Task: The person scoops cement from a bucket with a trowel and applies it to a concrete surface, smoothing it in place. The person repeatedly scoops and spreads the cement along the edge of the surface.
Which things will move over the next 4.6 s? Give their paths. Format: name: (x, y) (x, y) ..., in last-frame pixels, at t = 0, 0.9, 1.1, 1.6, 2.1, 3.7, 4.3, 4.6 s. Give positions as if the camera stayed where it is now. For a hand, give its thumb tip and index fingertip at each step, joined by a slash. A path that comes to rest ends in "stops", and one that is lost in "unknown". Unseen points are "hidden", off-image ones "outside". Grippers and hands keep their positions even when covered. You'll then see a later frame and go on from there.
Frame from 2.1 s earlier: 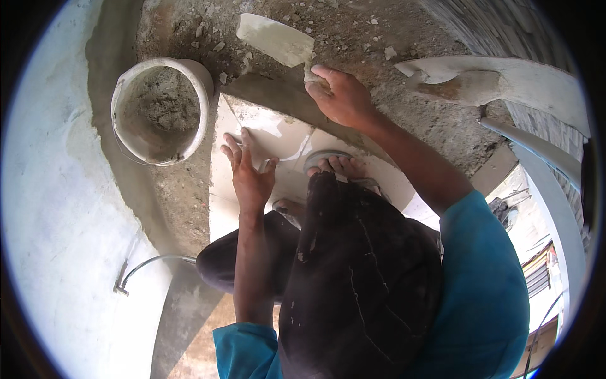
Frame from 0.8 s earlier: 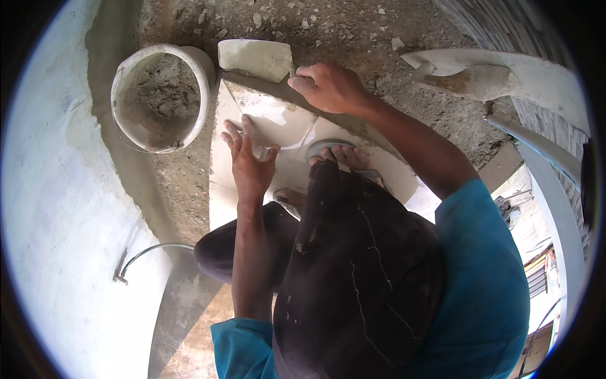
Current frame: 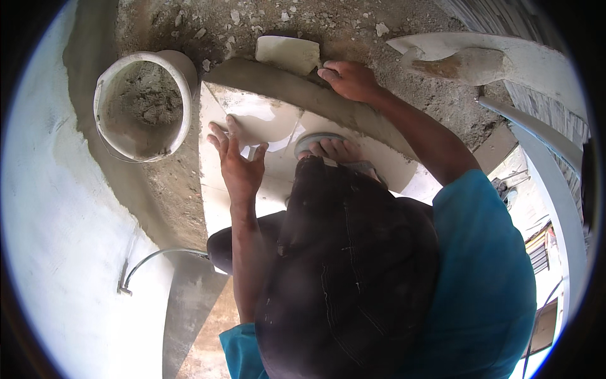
cement trowel with wooden handle: (293, 55) (314, 82) (330, 69) (333, 81) (238, 30) (390, 76) (371, 85) (360, 85)
left hand: (264, 146)/(230, 115) (260, 143)/(225, 113) (260, 142)/(225, 111) (257, 142)/(223, 112) (263, 142)/(230, 112) (254, 68)/(218, 71) (221, 98)/(197, 109) (217, 100)/(195, 109)
right hand: (319, 73)/(325, 71) (352, 105)/(356, 109) (358, 88)/(360, 90) (363, 109)/(367, 107) (293, 110)/(299, 100) (400, 150)/(413, 131) (395, 109)/(398, 104) (383, 108)/(387, 104)

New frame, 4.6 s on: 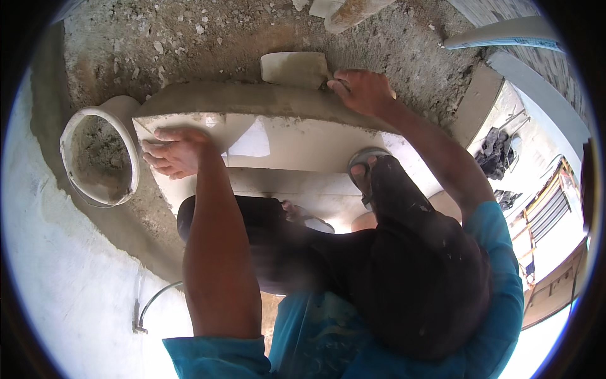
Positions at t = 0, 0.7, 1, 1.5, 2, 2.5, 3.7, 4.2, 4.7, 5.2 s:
cement trowel with wooden handle: (300, 70) (315, 89) (303, 66) (292, 75) (305, 89) (331, 76) (51, 162) (168, 48) (346, 51) (314, 75)
left hand: (156, 131)/(145, 145) (153, 133)/(142, 145) (154, 133)/(143, 145) (154, 132)/(142, 146) (154, 133)/(143, 146) (154, 131)/(142, 146) (152, 120)/(139, 133) (177, 78)/(161, 82) (152, 121)/(137, 138) (153, 132)/(141, 146)
right hand: (332, 86)/(338, 80) (361, 107)/(364, 99) (334, 80)/(340, 72) (331, 92)/(336, 84) (354, 103)/(360, 97) (363, 91)/(370, 86) (112, 163)/(108, 151) (219, 91)/(231, 74) (369, 83)/(372, 71) (346, 96)/(351, 86)

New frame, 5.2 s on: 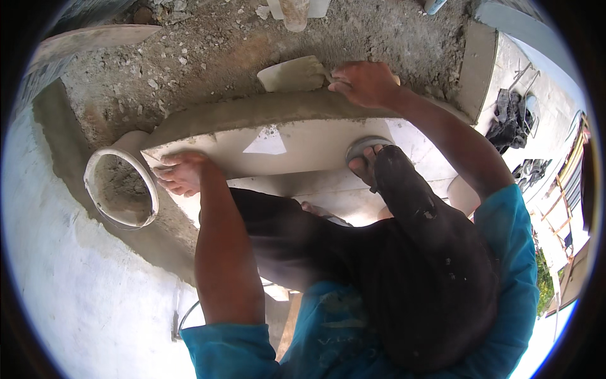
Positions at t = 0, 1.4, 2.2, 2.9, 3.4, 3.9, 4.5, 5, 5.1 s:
cement trowel with wooden handle: (297, 75) (346, 74) (371, 69) (395, 92) (400, 81) (441, 84) (435, 90) (369, 86) (288, 70)
right hand: (333, 88)/(338, 77) (387, 88)/(391, 80) (406, 82)/(410, 74) (434, 108)/(440, 102) (433, 97)/(438, 94) (470, 102)/(471, 96) (464, 110)/(466, 105) (427, 102)/(427, 98) (375, 100)/(367, 87)

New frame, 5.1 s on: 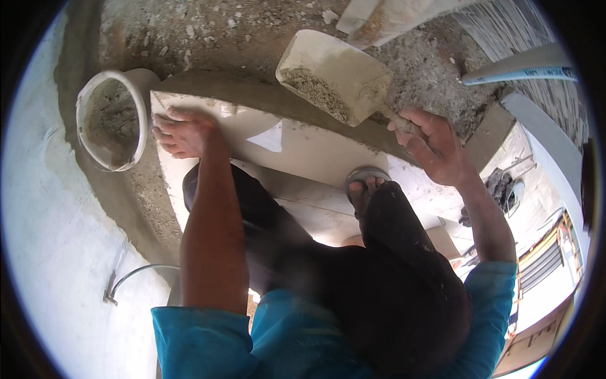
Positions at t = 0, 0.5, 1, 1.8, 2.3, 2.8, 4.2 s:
cement trowel with wooden handle: (341, 81) (103, 94) (468, 162) (449, 162) (462, 167) (426, 149) (135, 59)
right hand: (405, 141)/(399, 127) (166, 114)/(160, 92) (474, 191)/(479, 192) (455, 194)/(459, 194) (469, 192)/(469, 194) (435, 183)/(440, 184) (200, 123)/(188, 82)

